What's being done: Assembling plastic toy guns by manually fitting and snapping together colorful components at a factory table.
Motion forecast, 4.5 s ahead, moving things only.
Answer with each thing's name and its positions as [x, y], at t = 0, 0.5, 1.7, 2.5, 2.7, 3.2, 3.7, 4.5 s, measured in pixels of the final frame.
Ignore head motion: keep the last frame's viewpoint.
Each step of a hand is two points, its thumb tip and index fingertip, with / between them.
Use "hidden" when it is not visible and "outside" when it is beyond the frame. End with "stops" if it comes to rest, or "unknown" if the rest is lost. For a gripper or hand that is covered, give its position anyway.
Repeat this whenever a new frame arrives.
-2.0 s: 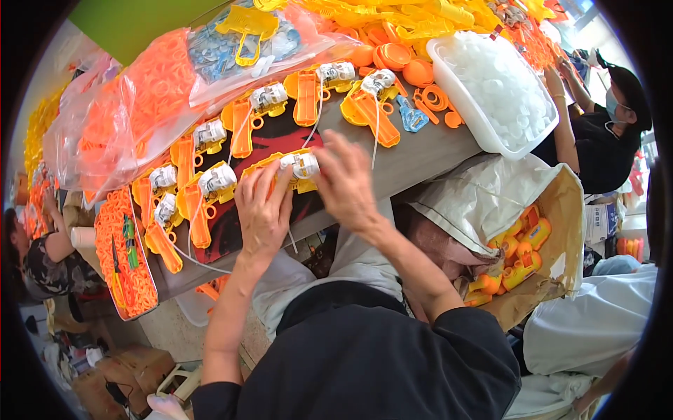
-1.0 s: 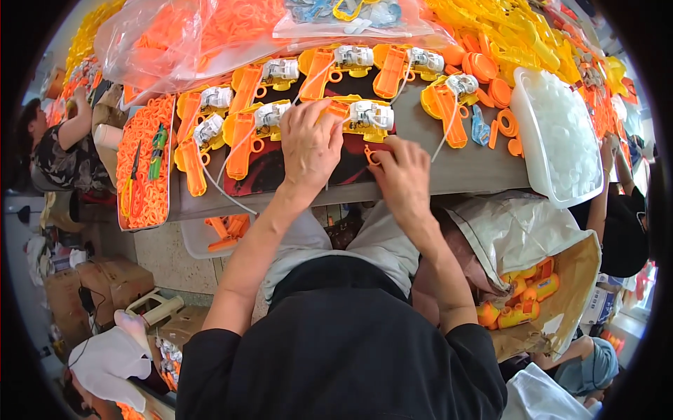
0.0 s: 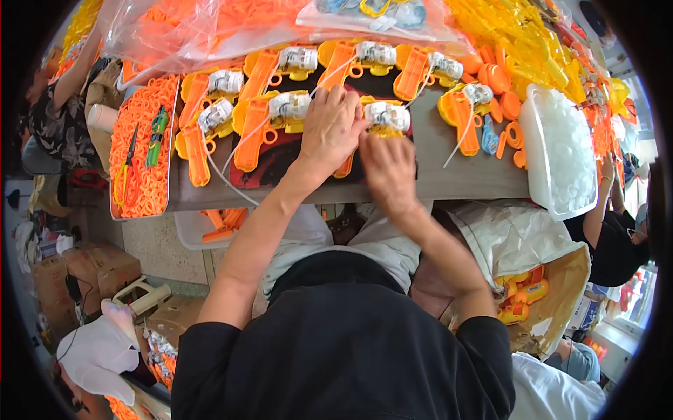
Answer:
yellow and orange toy gun assembly: [363, 118] [363, 109] [347, 109] stops
yellow and orange toy gun assembly: [464, 112] [466, 104] [443, 106] stops
left hand: [367, 121]/[354, 113] [366, 131]/[364, 94] [391, 157]/[409, 135] [397, 173]/[409, 148] [393, 162]/[405, 139] stops
right hand: [367, 161]/[362, 138] [448, 133]/[472, 111] [465, 8]/[470, 2] outside [480, 5]/outside [508, 24]/[498, 12] outside [477, 1]/outside

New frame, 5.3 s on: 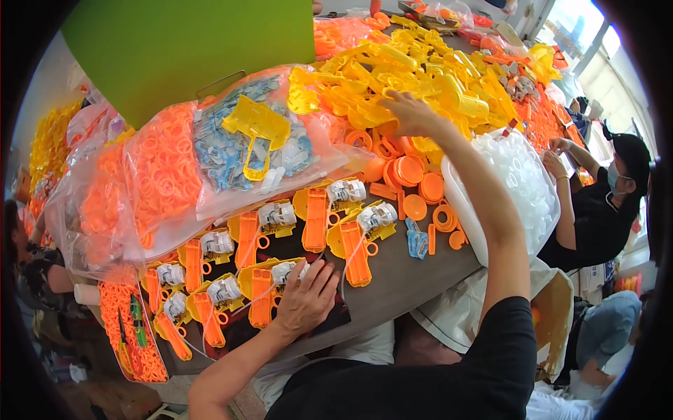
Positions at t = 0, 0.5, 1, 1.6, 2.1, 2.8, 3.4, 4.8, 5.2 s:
yellow and orange toy gun assembly: [269, 286] [269, 286] [269, 286] [269, 286] [269, 286] [269, 286] [269, 286] [379, 275] [401, 256]
small orange trigger ring: [279, 301] [279, 301] [279, 301] [279, 301] [279, 301] [279, 301] [279, 301] [400, 273] hidden
yellow toy gun half shell: hidden hidden hidden hidden [449, 80] [421, 260] [302, 345] [278, 296] [272, 299]
left hand: [330, 293]/[336, 274] [330, 293]/[337, 275] [330, 295]/[337, 274] [333, 296]/[340, 275] [332, 292]/[338, 274] [346, 326]/[347, 310] [285, 333]/[285, 319] [289, 314]/[281, 298] [253, 370]/[249, 372]
right hand: [392, 127]/[378, 98] [360, 63]/[365, 49] [418, 104]/[417, 101] [405, 100]/[406, 89] [462, 77]/[456, 57] [432, 266]/[456, 238] [341, 346]/[340, 330] [414, 262]/[398, 232] [426, 248]/[426, 216]

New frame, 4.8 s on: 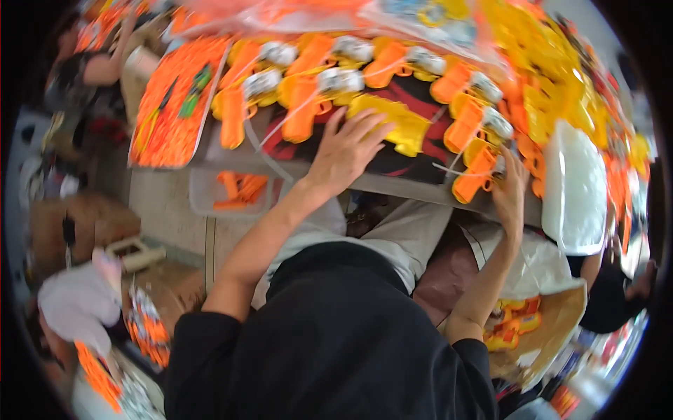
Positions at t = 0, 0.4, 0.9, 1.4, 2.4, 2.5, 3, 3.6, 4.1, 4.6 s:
yellow and orange toy gun assembly: [480, 168] [495, 171] stops
white motor unit with tube: hidden hidden hidden hidden hidden [221, 169] [215, 194] [314, 184] [420, 188] hidden
orange battery box with wires: hidden hidden hidden hidden hidden hidden [246, 204] [349, 197] [445, 191] [522, 188]
left hand: [383, 151]/[391, 128] [293, 197]/[291, 194] [224, 146]/[218, 141] [229, 131]/[224, 127] [218, 151]/[216, 148] [220, 167]/[220, 163] [202, 189]/[215, 186] [309, 170]/[330, 194] [340, 171]/[358, 201] [380, 107]/[382, 84]
right hand: [499, 186]/[506, 149] [508, 185]/[523, 160] [519, 201]/[543, 176] [524, 223]/[536, 207] [513, 221]/[519, 206] [515, 214]/[520, 199] [304, 212]/[292, 190] [360, 165]/[357, 146] [477, 194]/[468, 187] [434, 138]/[434, 132]

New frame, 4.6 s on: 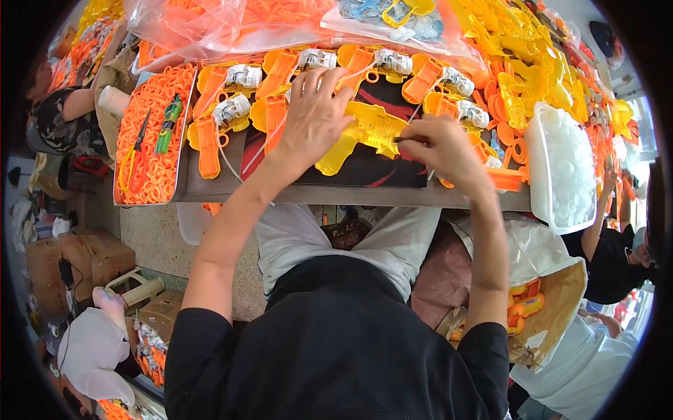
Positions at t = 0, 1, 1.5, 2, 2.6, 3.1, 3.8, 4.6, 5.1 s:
yellow toy gun half shell: [368, 128] [378, 114] [364, 124] [374, 115] [378, 114] [384, 110] [374, 110] stops
orange battery box with wires: [505, 180] [436, 205] [406, 215] [387, 210] [447, 113] [433, 82] [353, 149] [363, 129] [362, 129]
left hand: [350, 118]/[349, 95] [362, 123]/[356, 101] [360, 131]/[352, 111] [377, 127]/[369, 125] [379, 126]/[373, 124] [381, 123]/[377, 115] [357, 136]/[350, 115] [354, 130]/[354, 116] [366, 135]/[357, 110]
right hand: [408, 143]/[407, 136] [390, 138]/[395, 136] [384, 138]/[395, 140] [399, 217]/[414, 210] [464, 115]/[462, 108] [442, 81]/[445, 64] [397, 127]/[407, 110] [399, 121]/[403, 122] [440, 107]/[465, 94]

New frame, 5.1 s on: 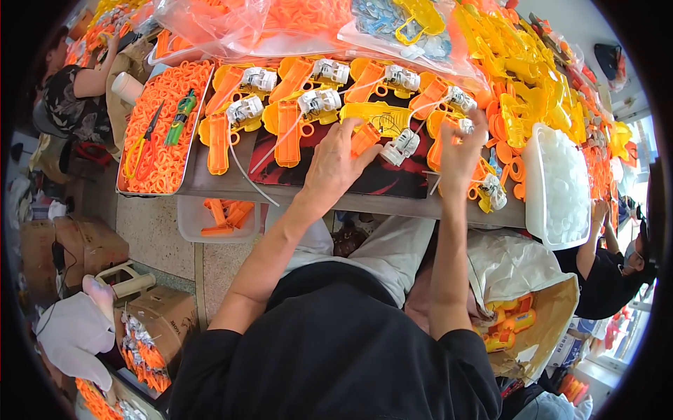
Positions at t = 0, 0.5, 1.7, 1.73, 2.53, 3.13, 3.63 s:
yellow toy gun half shell: [376, 118] [376, 118] [366, 129] [366, 129] [388, 142] stops
white motor unit with tube: [401, 147] [410, 147] [391, 176] [391, 176] [391, 176] [415, 166] [411, 169]
left hand: [367, 144]/[361, 120] [362, 165]/[363, 132] [364, 159]/[362, 128] [365, 159]/[363, 128] [360, 160]/[363, 144] [379, 153]/[379, 144] [381, 158]/[379, 150]
right hand: [439, 120]/[464, 108] [401, 143]/[412, 124] [384, 135]/[382, 127] [384, 133]/[381, 126] [405, 153]/[405, 138] [418, 182]/[421, 162] [412, 183]/[413, 153]

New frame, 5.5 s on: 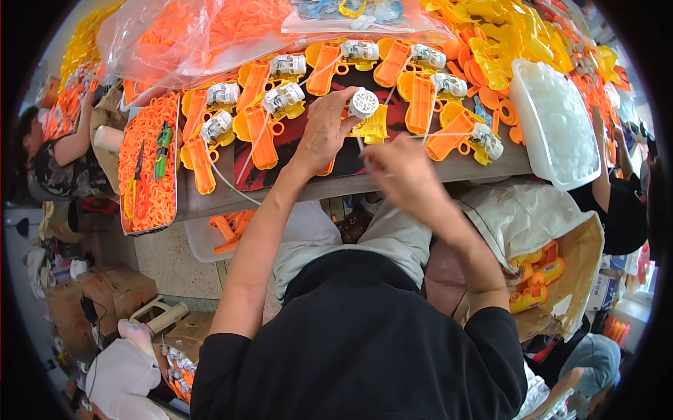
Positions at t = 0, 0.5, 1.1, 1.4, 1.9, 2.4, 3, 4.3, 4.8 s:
yellow toy gun half shell: [370, 126] [366, 126] [371, 126] [367, 117] [369, 118] [364, 113] [358, 129] [349, 125] [345, 126]
white motor unit with tube: [363, 104] [366, 105] [368, 107] [354, 98] [366, 103] [366, 99] [360, 118] stops
orange battery box with wires: [327, 163] [329, 166] [328, 166] [321, 149] [315, 151] [311, 156] [323, 163] hidden hidden
left hand: [358, 120]/[355, 91] [362, 119]/[359, 90] [361, 119]/[362, 92] [348, 117]/[352, 87] [354, 115]/[366, 89] [352, 118]/[361, 92] [350, 121]/[339, 115] [345, 135]/[355, 117] [341, 138]/[352, 120]
right hand: [381, 158]/[372, 141] [367, 124]/[373, 115] [373, 142]/[377, 94] [366, 141]/[381, 80] [363, 134]/[383, 73] [354, 126]/[379, 71] [371, 146]/[365, 112] [451, 62]/[449, 56] [446, 54]/[446, 52]

